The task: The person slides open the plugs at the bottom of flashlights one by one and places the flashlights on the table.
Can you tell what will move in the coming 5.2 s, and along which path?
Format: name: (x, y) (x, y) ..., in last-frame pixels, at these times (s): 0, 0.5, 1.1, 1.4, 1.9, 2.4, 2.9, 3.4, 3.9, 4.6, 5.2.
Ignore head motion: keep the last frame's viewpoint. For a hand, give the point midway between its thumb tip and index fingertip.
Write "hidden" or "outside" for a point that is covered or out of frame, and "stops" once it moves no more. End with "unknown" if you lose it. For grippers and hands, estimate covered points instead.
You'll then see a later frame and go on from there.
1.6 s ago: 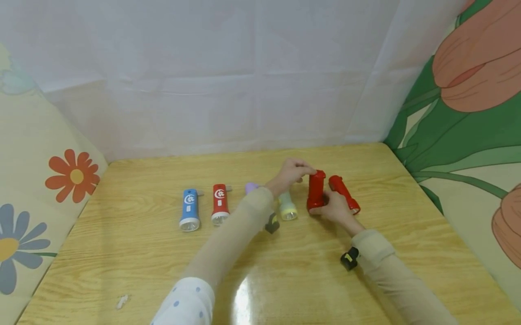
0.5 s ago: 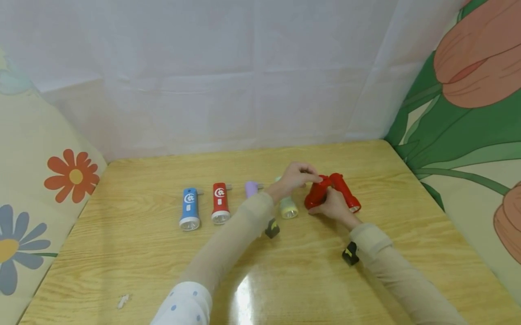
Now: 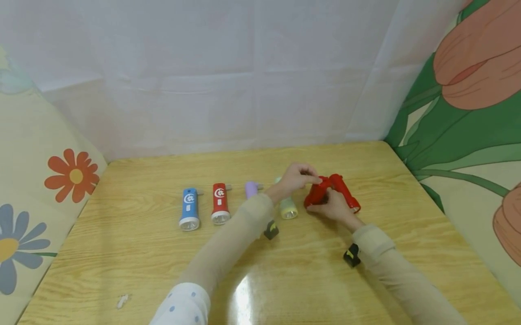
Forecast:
left hand: (323, 181) (325, 181) (324, 180) (326, 181) (327, 182) (326, 181) (327, 181) (324, 179) (322, 176) (320, 171) (320, 170)

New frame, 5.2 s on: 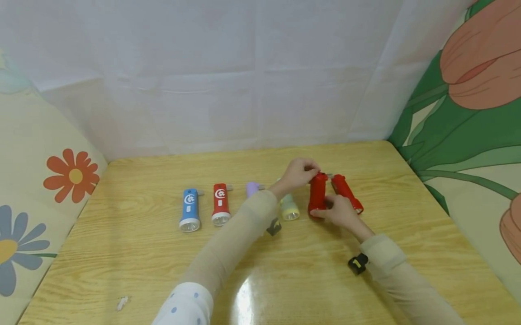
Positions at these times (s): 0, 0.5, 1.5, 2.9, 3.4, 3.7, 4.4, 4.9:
left hand: (323, 171) (323, 170) (321, 173) (320, 181) (320, 184) (319, 184) (316, 174) (318, 180)
right hand: (319, 210) (318, 210) (318, 205) (319, 208) (319, 208) (320, 208) (328, 205) (349, 215)

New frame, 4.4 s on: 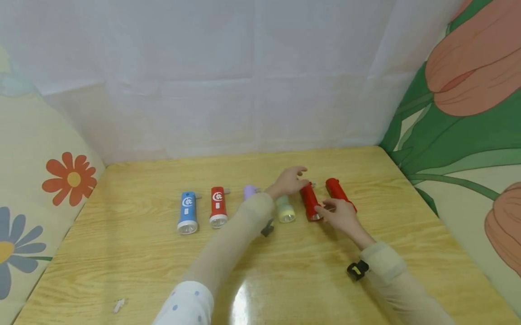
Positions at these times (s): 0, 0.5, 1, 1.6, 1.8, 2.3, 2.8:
left hand: (311, 177) (313, 182) (320, 184) (325, 176) (327, 175) (330, 176) (333, 181)
right hand: (322, 206) (342, 215) (353, 215) (355, 210) (353, 214) stops

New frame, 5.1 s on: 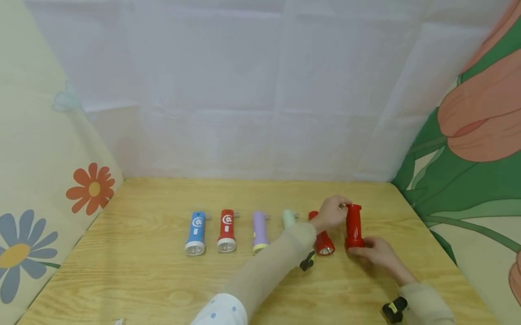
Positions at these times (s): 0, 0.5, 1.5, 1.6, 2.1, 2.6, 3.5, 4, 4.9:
left hand: (354, 207) (360, 208) (363, 209) (362, 209) (364, 211) (367, 214) stops
right hand: (357, 251) (356, 247) (355, 246) (355, 246) (355, 244) (355, 244) stops

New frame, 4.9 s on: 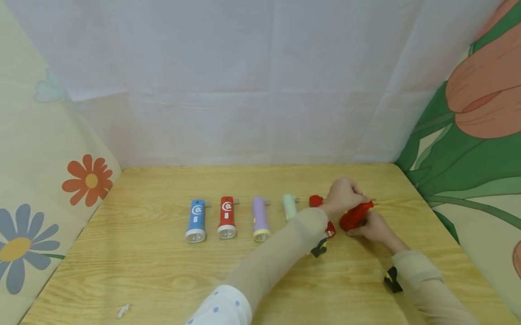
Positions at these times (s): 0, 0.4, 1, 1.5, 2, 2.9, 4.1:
left hand: (370, 202) (371, 201) (370, 197) (367, 195) (366, 194) (360, 191) (356, 196)

